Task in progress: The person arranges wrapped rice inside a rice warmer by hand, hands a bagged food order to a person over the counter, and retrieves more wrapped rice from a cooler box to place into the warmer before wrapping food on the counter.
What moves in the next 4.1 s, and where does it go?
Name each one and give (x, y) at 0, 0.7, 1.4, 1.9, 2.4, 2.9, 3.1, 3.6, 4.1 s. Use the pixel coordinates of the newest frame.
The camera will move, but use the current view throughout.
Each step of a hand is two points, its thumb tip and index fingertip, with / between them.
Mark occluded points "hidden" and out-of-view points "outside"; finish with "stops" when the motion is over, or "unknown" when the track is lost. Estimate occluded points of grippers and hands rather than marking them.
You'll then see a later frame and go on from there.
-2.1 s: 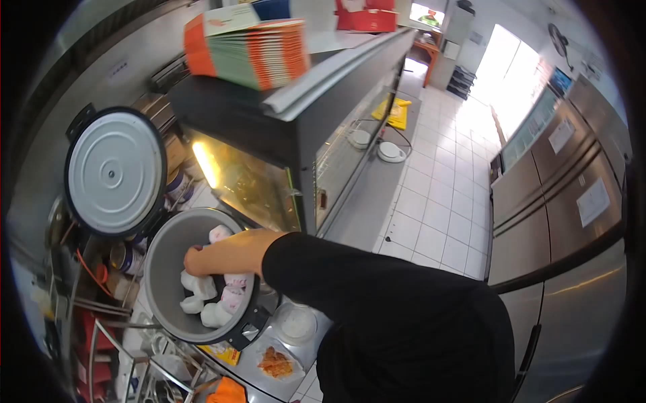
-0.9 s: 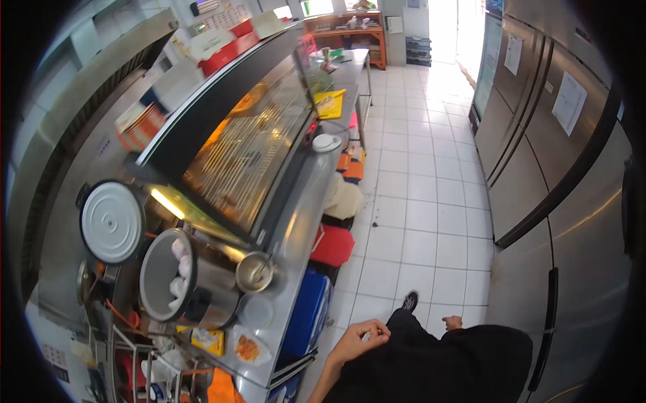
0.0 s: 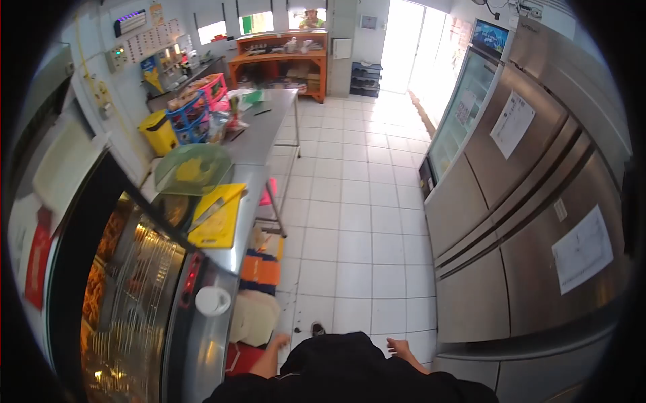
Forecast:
left hand: (292, 339)/(290, 341) (321, 27)/(332, 18) (306, 18)/(311, 14) (294, 25)/(297, 25) (281, 89)/(282, 92) (285, 48)/(285, 49) (297, 44)/(298, 43) (299, 51)/(301, 50) (298, 38)/(298, 42)
right hand: (388, 339)/(387, 344) (372, 179)/(372, 184) (352, 134)/(352, 138) (334, 84)/(334, 87) (311, 59)/(310, 61) (303, 46)/(304, 47) (303, 49)/(302, 48) (303, 49)/(303, 48) (303, 36)/(303, 36)

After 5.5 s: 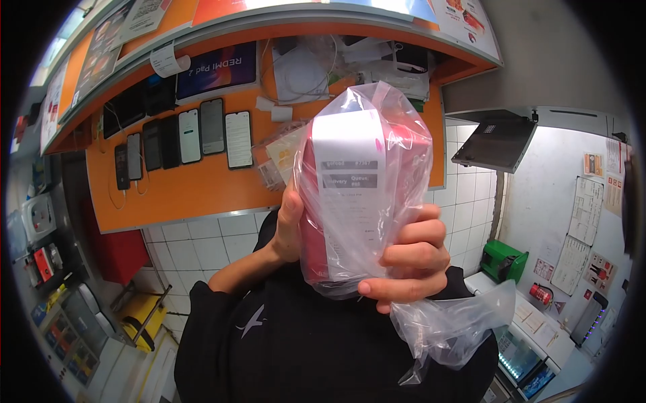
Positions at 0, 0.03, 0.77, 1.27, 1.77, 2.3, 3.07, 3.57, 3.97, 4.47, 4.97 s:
red food box in clear plastic bag: (361, 191) (364, 191) (378, 190) (395, 182) (497, 105) outside outside outside outside stops
cream food box in clear plastic bag: (282, 155) (282, 155) (282, 155) (282, 155) (307, 150) (309, 149) (294, 152) (295, 148) stops
left hand: (283, 191)/(333, 159) (284, 192)/(331, 157) (310, 196)/(340, 156) (332, 171)/(360, 149) (320, 169)/(301, 123) (316, 153)/(313, 134) (274, 187)/(269, 177) (252, 173)/(257, 166) (232, 177)/(236, 180) (316, 259)/(299, 258) (413, 332)/(405, 337)
right hand: (374, 312)/(364, 290) (377, 313)/(365, 288) (382, 297)/(383, 258) (387, 273)/(419, 238) (558, 75)/(540, 78) outside outside outside (456, 103)/(460, 101) (354, 286)/(348, 286) (409, 343)/(421, 340)

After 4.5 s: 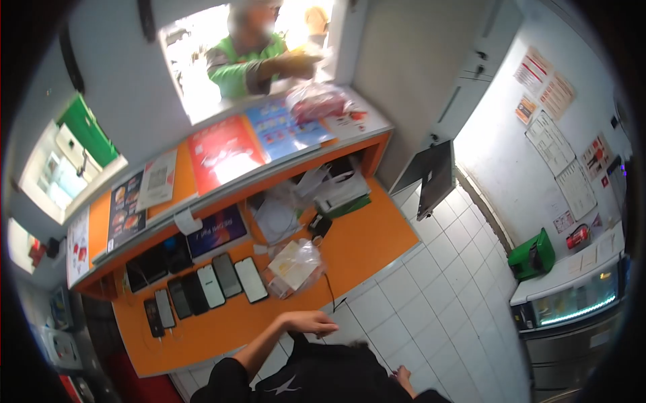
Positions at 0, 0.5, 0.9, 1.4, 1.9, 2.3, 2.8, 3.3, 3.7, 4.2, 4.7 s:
left hand: (338, 328)/(326, 337) (476, 358)/(473, 368) (514, 342)/(513, 353) (543, 339)/(547, 340) (554, 375)/(548, 384) unknown
right hand: (402, 362)/(397, 366) (475, 365)/(484, 356) (523, 346)/(521, 340) (547, 340)/(547, 330) (554, 376)/(554, 376) unknown

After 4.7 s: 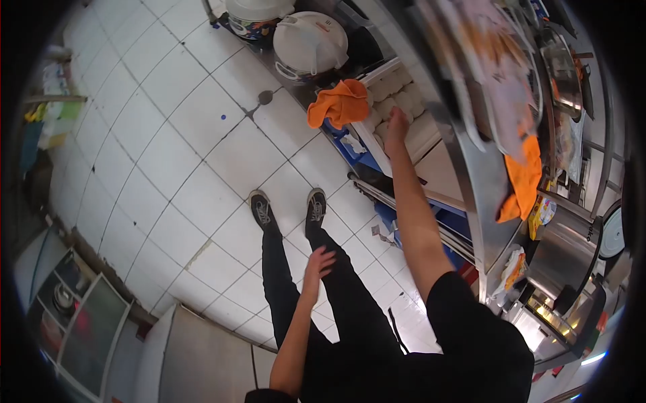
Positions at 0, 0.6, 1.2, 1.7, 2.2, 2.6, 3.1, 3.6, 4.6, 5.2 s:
rice ball in red-printed wrapper: hidden hidden (342, 210) (507, 328) (594, 285) (585, 266) (577, 253) (573, 261) (564, 264) (564, 263)
rice ball in red-printed wrapper: hidden hidden hidden (508, 342) (540, 339) (584, 309) (599, 278) (594, 297) (584, 264) (588, 294)
left hand: (316, 260)/(322, 254) (291, 267)/(297, 268) (334, 252)/(318, 230) (520, 325)/(515, 312) (597, 293)/(597, 278) (588, 275)/(587, 262) (583, 261)/(580, 251) (579, 270)/(577, 258) (572, 261)/(569, 255) (593, 284)/(590, 278)
right hand: (389, 109)/(384, 108) (379, 107)/(366, 107) (353, 221)/(354, 205) (507, 335)/(503, 331) (538, 342)/(535, 329) (581, 313)/(583, 305) (598, 280)/(601, 275) (591, 301)/(594, 296) (582, 269)/(586, 254) (586, 297)/(589, 284)

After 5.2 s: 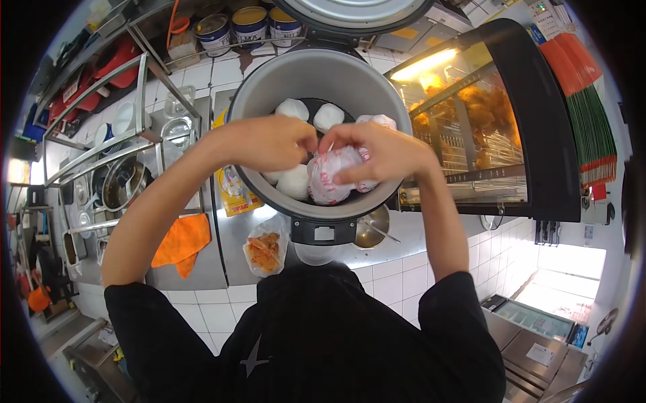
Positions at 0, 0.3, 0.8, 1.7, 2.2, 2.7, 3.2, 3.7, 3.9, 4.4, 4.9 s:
rice ball in red-printed wrapper: (335, 173) (343, 184) (342, 187) (356, 188) (335, 186) stops
rice ball in plain white wrapper: (329, 117) (329, 117) (328, 121) (292, 166) (292, 183) (306, 176) (297, 182) (296, 173) (295, 169) (295, 178) (295, 178)
rice ball in plain white wrapper: (267, 135) (267, 135) (267, 135) (267, 135) (267, 135) (267, 135) (267, 135) (273, 134) (270, 135) (273, 148) (277, 160)
rice ball in plain white wrapper: (298, 136) (298, 136) (298, 136) (298, 136) (298, 136) (298, 136) (298, 136) (298, 136) (298, 136) (307, 130) (317, 125)
left hand: (306, 160)/(305, 153) (328, 199)/(325, 179) (347, 177)/(334, 179) (337, 199)/(331, 194) (283, 172)/(273, 175) (294, 190)/(287, 182) (285, 180)/(282, 172) (297, 193)/(296, 185) (303, 207)/(304, 191) (286, 157)/(280, 154) (285, 147)/(289, 135)
right hand: (340, 178)/(329, 151) (351, 190)/(350, 170) (325, 121)/(322, 110) (278, 182)/(285, 165) (310, 185)/(300, 177) (335, 163)/(333, 150) (299, 126)/(294, 114) (265, 142)/(271, 124) (270, 135)/(268, 127) (291, 151)/(277, 146) (318, 133)/(310, 115)

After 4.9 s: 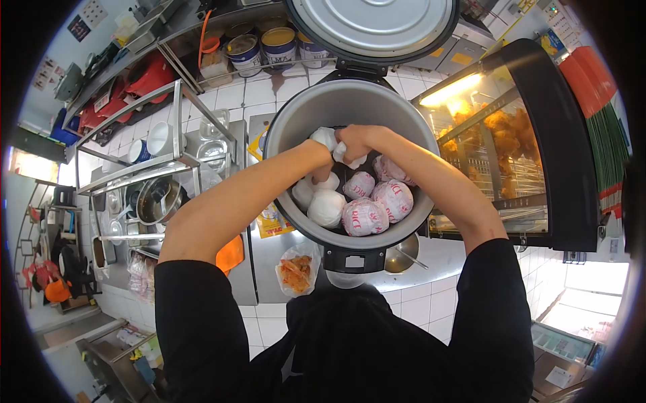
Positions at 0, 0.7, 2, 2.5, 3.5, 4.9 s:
rice ball in plain white wrapper: (349, 154) (360, 143) (333, 143) (313, 170) (331, 180) (327, 185)
left hand: (319, 175)/(323, 164) (307, 193)/(319, 183) (330, 186)/(318, 182) (319, 233)/(321, 214) (298, 197)/(304, 174) (300, 170)/(307, 170)
right hand: (351, 163)/(343, 144) (355, 153)/(345, 130) (335, 155)/(323, 135) (303, 171)/(294, 159) (324, 195)/(334, 198) (334, 205)/(342, 157)

